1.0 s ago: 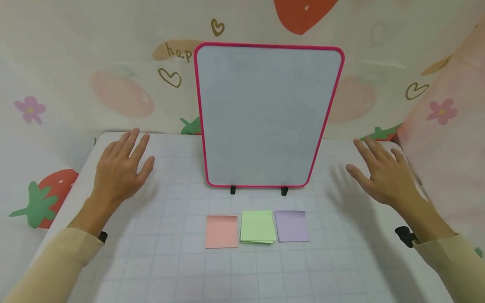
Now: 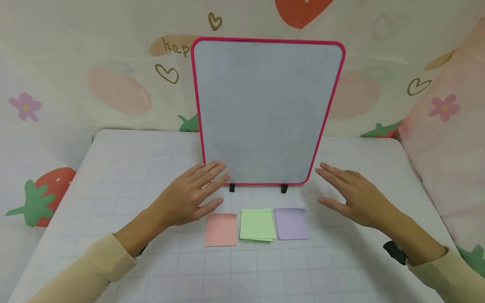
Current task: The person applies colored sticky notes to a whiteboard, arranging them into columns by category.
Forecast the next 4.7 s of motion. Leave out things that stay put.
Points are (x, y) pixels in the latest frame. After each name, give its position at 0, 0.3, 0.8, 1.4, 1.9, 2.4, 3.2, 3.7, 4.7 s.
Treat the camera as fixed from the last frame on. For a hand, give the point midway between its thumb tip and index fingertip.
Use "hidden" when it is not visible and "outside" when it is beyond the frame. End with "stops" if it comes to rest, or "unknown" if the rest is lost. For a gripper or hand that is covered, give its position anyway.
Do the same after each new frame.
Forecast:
left hand: (224, 185) (243, 199) (265, 216) (270, 231) (270, 233) (269, 233) (269, 233) (269, 232) (268, 237)
right hand: (311, 183) (305, 193) (293, 210) (288, 221) (287, 224) stops

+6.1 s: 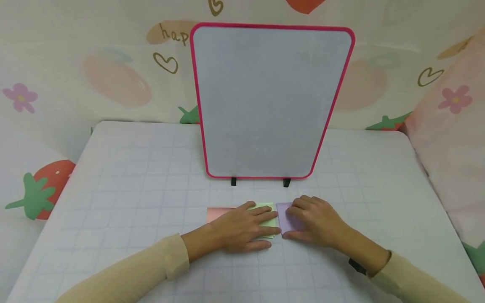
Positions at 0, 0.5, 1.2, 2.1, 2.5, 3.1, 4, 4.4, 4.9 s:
purple sticky note: (289, 219) (288, 219) (284, 213) (289, 210) (289, 210) (291, 210) (302, 209) (306, 206) (309, 201)
right hand: (281, 220) (280, 220) (281, 224) (284, 215) (286, 211) (289, 209) (297, 198) (302, 195) (307, 189)

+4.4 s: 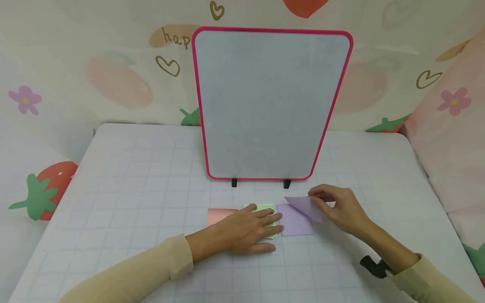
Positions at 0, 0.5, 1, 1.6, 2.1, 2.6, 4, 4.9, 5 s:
purple sticky note: (306, 207) (309, 202) (313, 195) (312, 177) (305, 158) (299, 153) (302, 134) (302, 106) (303, 102)
left hand: (274, 232) (274, 232) (275, 232) (276, 230) (285, 186) (286, 156) (283, 128) (286, 100) (287, 96)
right hand: (302, 196) (307, 190) (310, 182) (313, 166) (308, 159) (301, 163) (313, 121) (316, 96) (317, 92)

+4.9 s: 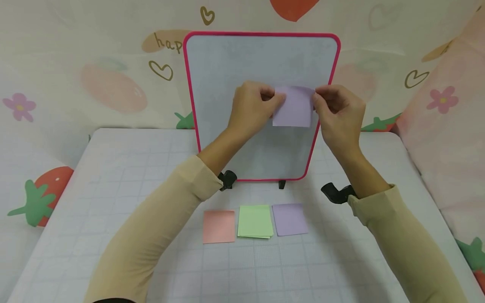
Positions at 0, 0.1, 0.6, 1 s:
purple sticky note: (293, 107) (294, 103) (298, 85) (301, 75)
left hand: (278, 102) (278, 97) (279, 81) (281, 70)
right hand: (307, 97) (307, 93) (313, 74) (316, 63)

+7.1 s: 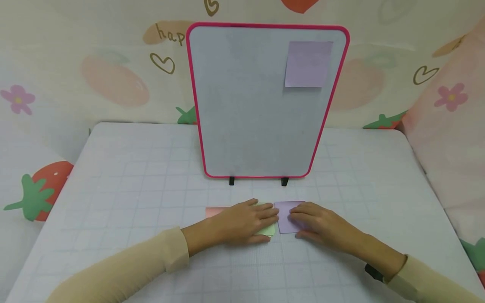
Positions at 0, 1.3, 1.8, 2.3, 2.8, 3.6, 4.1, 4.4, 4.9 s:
right hand: (287, 222) (287, 221) (286, 221) (279, 222) (280, 221) (294, 218) (296, 217) stops

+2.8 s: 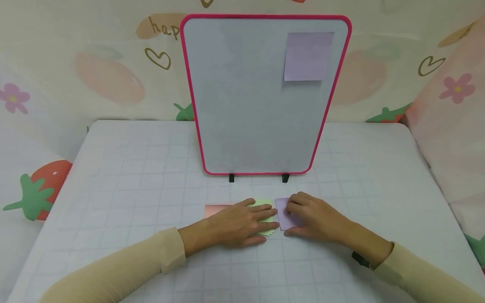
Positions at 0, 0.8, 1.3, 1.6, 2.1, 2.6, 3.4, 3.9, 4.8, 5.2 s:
purple sticky note: (288, 215) (292, 212) (292, 209) (292, 208) (292, 208) (292, 207) (294, 202) (294, 200) (294, 198) (294, 193)
right hand: (280, 218) (295, 215) (297, 214) (298, 215) (299, 216) (298, 214) (299, 202) (299, 198) (299, 193) (300, 186)

